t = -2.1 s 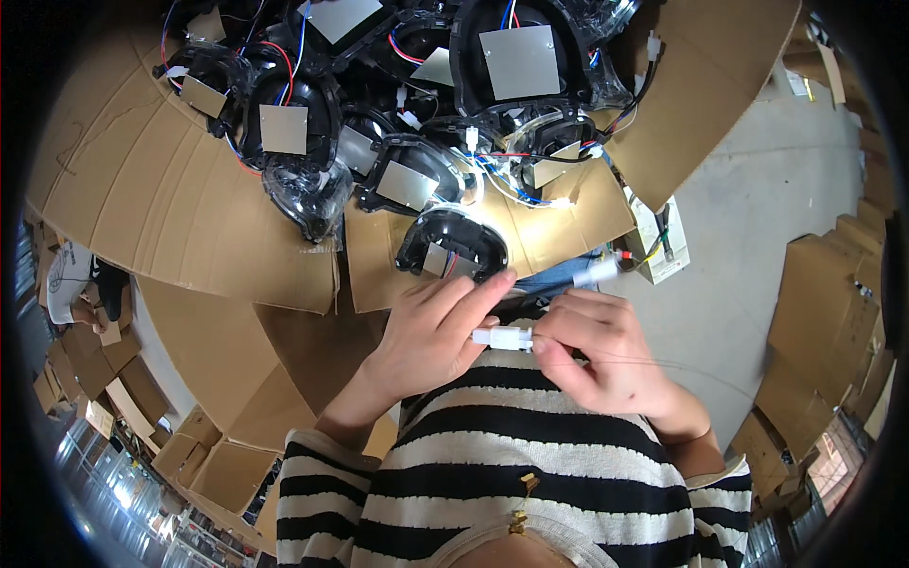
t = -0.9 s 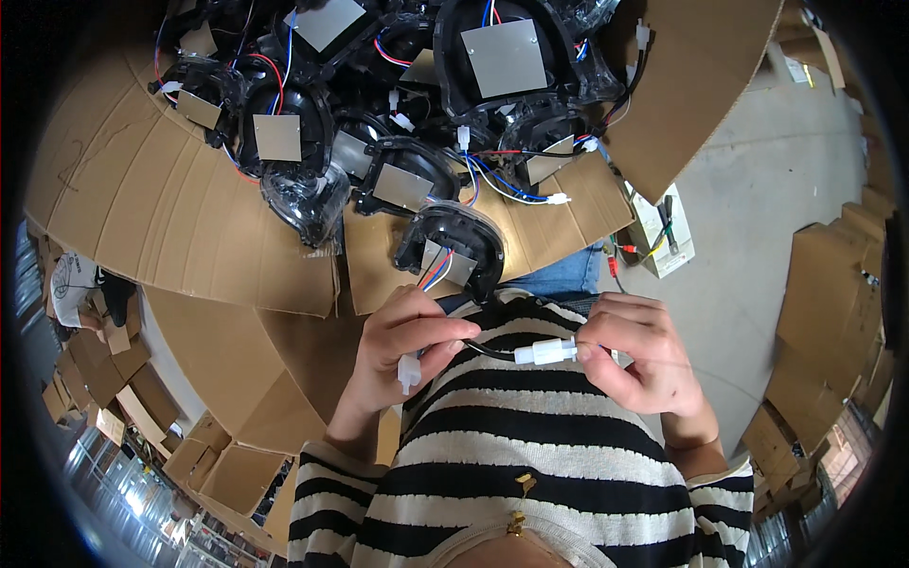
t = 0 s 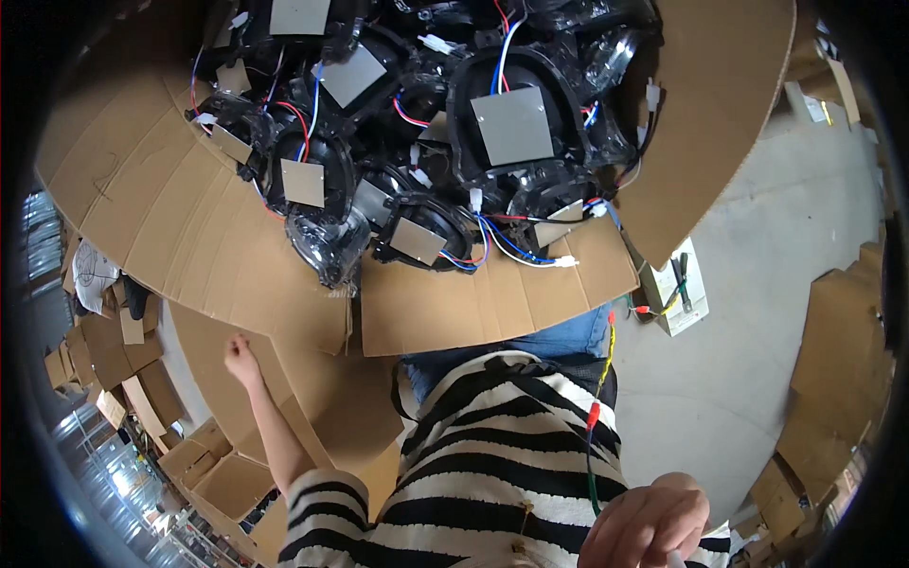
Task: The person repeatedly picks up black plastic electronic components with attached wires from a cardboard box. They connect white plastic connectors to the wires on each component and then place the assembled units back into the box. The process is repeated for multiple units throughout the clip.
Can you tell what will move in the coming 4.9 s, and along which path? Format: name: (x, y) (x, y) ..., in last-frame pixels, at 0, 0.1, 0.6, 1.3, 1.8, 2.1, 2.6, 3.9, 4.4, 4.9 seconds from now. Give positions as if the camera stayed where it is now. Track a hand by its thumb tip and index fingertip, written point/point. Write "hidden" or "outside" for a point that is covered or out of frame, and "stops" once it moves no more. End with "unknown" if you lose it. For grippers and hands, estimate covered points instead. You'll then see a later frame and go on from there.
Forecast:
white test connector with lead: (675, 559) (658, 556) (671, 556) (628, 556) (620, 557) (526, 397) (529, 339) (566, 391) (553, 349) (545, 333)
black lamp unit with wires: (422, 236) (422, 236) (423, 227) (470, 285) (454, 252) (465, 278) (464, 269) (480, 276) (475, 267) (463, 268)
left hand: (238, 335)/(242, 335) (253, 326)/(255, 320) (456, 265)/(458, 250) (449, 285)/(475, 274) (467, 311)/(487, 275) (480, 340)/(499, 295) (484, 331)/(502, 279) (476, 347)/(485, 335) (471, 331)/(481, 322) (449, 323)/(460, 311)
right hand: outside outside (673, 565)/outside (631, 559)/outside (616, 551)/(613, 558) (545, 414)/(546, 412) (552, 358)/(555, 359) (581, 399)/(580, 404) (577, 359)/(579, 364) (572, 345)/(574, 349)

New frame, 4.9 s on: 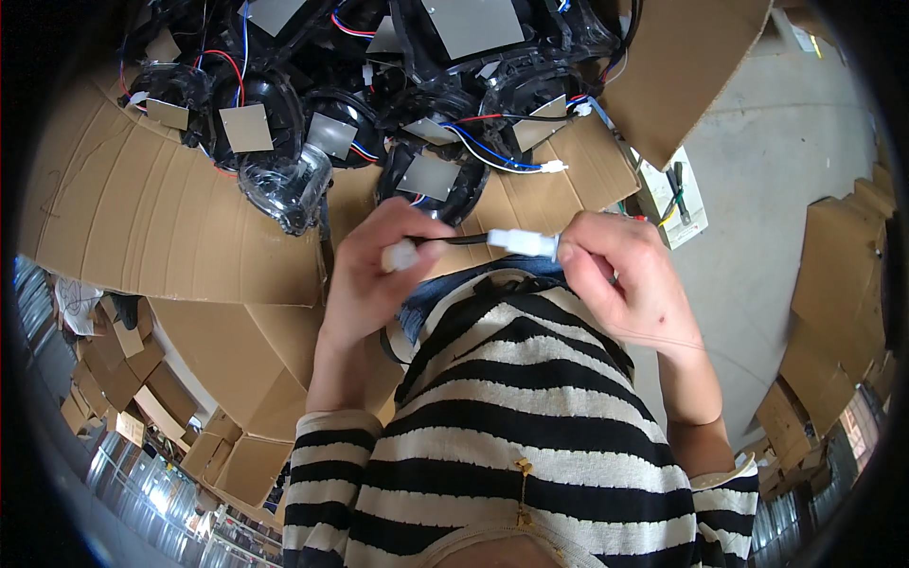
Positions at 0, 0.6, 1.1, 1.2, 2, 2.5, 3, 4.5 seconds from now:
white test connector with lead: (541, 246) (670, 394) (684, 409) (677, 419) (663, 422) (683, 405) (550, 279) (540, 292)
black lamp unit with wires: (430, 179) (207, 327) hidden hidden hidden hidden hidden hidden
black lamp unit with wires: hidden hidden hidden hidden (446, 109) (485, 149) (461, 164) (445, 171)
left hand: (425, 250)/(435, 233) (160, 367)/(165, 355) (181, 313)/(185, 309) (216, 280)/(219, 272) (460, 146)/(454, 139) (455, 158)/(468, 128) (483, 239)/(517, 174) (506, 281)/(529, 223)
right hand: (576, 257)/(579, 262) (809, 505)/(780, 524) (821, 504)/(794, 524) (821, 499)/(796, 519) (812, 522)/(787, 540) (805, 527)/(774, 546) (579, 298)/(585, 295) (562, 305)/(569, 304)

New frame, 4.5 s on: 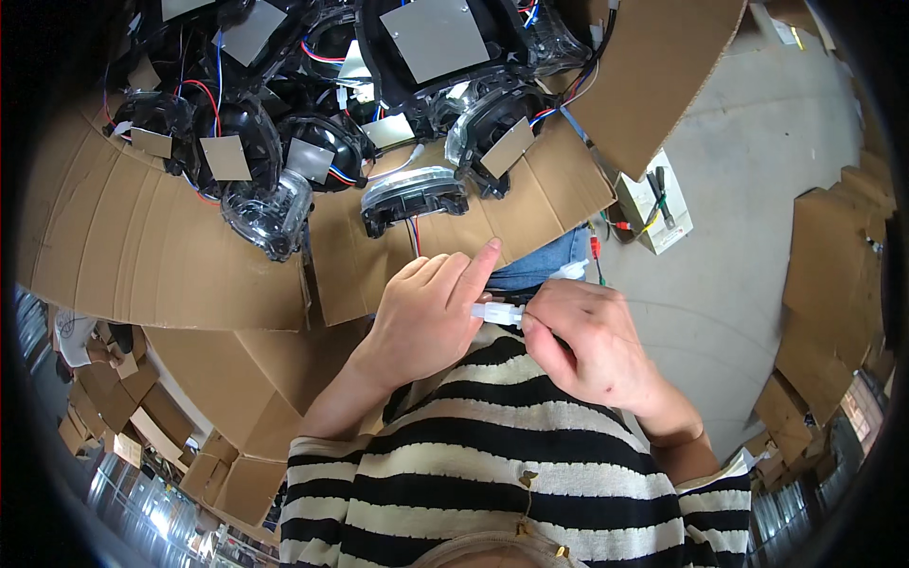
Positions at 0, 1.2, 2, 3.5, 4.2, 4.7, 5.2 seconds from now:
white test connector with lead: (511, 315) (547, 341) (538, 343) (548, 354) (561, 334) (555, 313) (594, 341)
black lamp unit with wires: (413, 199) (410, 198) (231, 351) hidden hidden hidden hidden
black lamp unit with wires: (496, 135) (496, 135) (496, 135) (467, 205) (471, 223) (478, 223) (454, 213)
left hand: (480, 303)/(499, 246) (462, 339)/(478, 329) (190, 375)/(190, 372) (484, 251)/(511, 234) (496, 327)/(497, 322) (506, 311)/(508, 310) (465, 310)/(490, 295)
right hand: (534, 327)/(541, 325) (575, 349)/(584, 346) (563, 350)/(555, 342) (574, 357)/(573, 352) (588, 336)/(588, 331) (581, 318)/(593, 316) (618, 340)/(619, 331)

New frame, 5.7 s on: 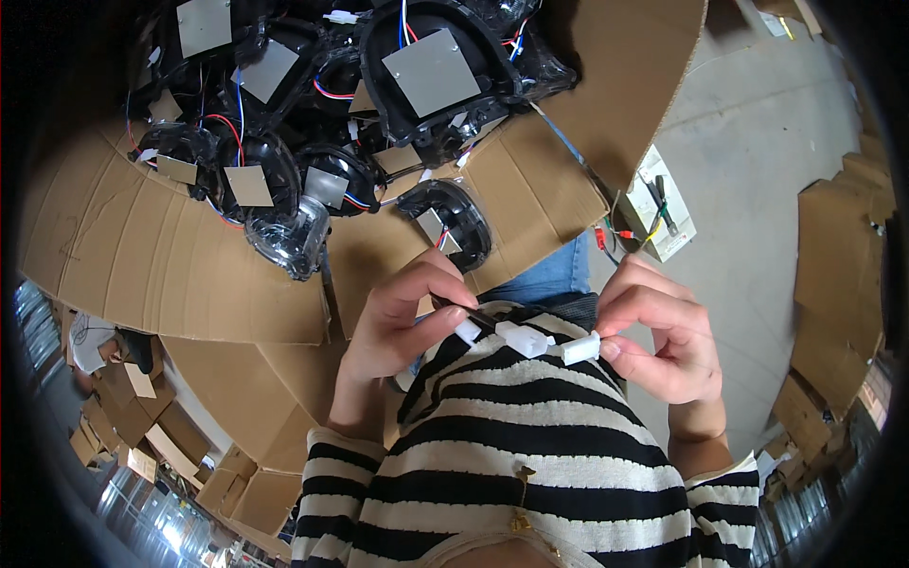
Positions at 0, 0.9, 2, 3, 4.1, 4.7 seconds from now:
white test connector with lead: (579, 349) (544, 348) (529, 341) (530, 341) (515, 275) (561, 312)
black lamp unit with wires: (446, 224) (398, 242) hidden hidden hidden hidden
black lamp unit with wires: (432, 71) (432, 71) (432, 71) (444, 238) (437, 230) (433, 220)
left hand: (461, 313)/(471, 302) (414, 342)/(413, 334) (387, 58)/(381, 58) (457, 256)/(459, 224) (469, 276)/(481, 218) (459, 279)/(469, 264)
right hand: (602, 347)/(603, 338) (571, 345)/(575, 342) (551, 342)/(557, 339) (552, 343)/(558, 337) (538, 288)/(550, 287) (581, 313)/(580, 303)

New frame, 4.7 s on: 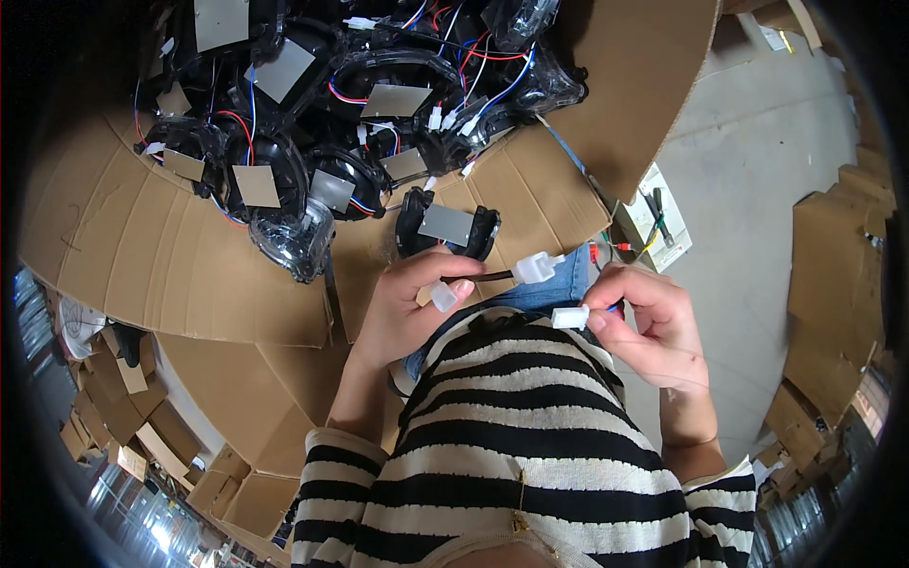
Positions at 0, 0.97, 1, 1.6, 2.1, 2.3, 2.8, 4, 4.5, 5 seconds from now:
white test connector with lead: (570, 318) (545, 329) (542, 327) (543, 274) (577, 421) (585, 395) (603, 388) (521, 344) (510, 350) (478, 337)
black lamp unit with wires: (446, 227) (444, 230) (443, 231) (435, 224) (396, 279) (191, 387) hidden hidden hidden hidden
black lamp unit with wires: hidden hidden hidden hidden hidden hidden hidden (366, 225) (406, 253) (406, 248)
black lamp unit with wires: hidden hidden hidden hidden hidden hidden hidden (279, 94) (351, 190) (351, 190)
left hand: (470, 285)/(480, 270) (453, 286)/(458, 270) (453, 287)/(457, 271) (445, 292)/(458, 278) (228, 425)/(226, 413) (126, 499)/(127, 490) (185, 379)/(186, 374) (300, 235)/(313, 231) (384, 267)/(398, 234) (435, 292)/(438, 240)
right hand: (588, 319)/(588, 310) (564, 334)/(565, 335) (562, 330)/(562, 331) (569, 279)/(572, 285) (599, 405)/(595, 401) (561, 537)/(556, 526) outside/(586, 546) (538, 344)/(531, 340) (528, 348)/(523, 343) (496, 341)/(494, 335)

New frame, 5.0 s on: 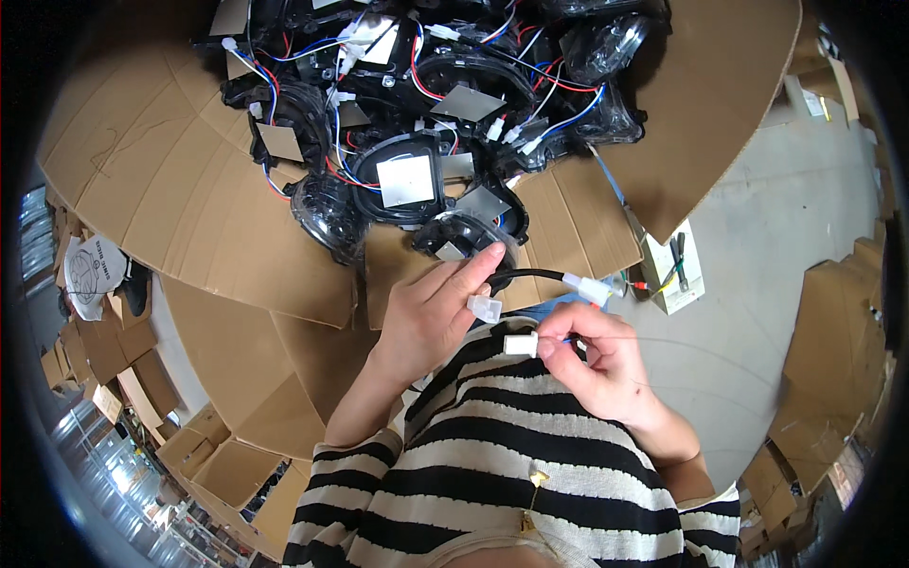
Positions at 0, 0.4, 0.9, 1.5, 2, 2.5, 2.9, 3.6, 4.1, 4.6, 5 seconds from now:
white test connector with lead: (521, 345) (532, 334) (528, 321) (592, 388) (569, 389) (575, 388) (580, 375) (549, 366) (534, 370) (526, 368) (549, 351)
black lamp unit with wires: (463, 247) (468, 247) (480, 242) (480, 250) (486, 252) (477, 255) (209, 383) hidden hidden hidden hidden
black lamp unit with wires: (402, 180) (402, 180) (402, 180) (402, 180) (402, 180) (402, 180) (402, 180) (402, 180) (417, 199) (471, 258) (475, 261)
left hand: (480, 295)/(499, 246) (480, 293)/(504, 245) (493, 304)/(515, 265) (489, 334)/(504, 316) (476, 356)/(488, 337) (442, 389)/(454, 367) (114, 442)/(116, 436) (370, 205)/(379, 200) (386, 198)/(393, 192) (457, 283)/(484, 273) (483, 318)/(503, 282)
right hand: (538, 351)/(537, 345) (551, 344)/(555, 339) (553, 333)/(562, 331) (608, 387)/(613, 378) (589, 393)/(592, 389) (597, 385)/(604, 380) (601, 375)/(606, 371) (568, 367)/(574, 363) (553, 371)/(560, 367) (546, 367)/(552, 363) (564, 355)/(570, 348)

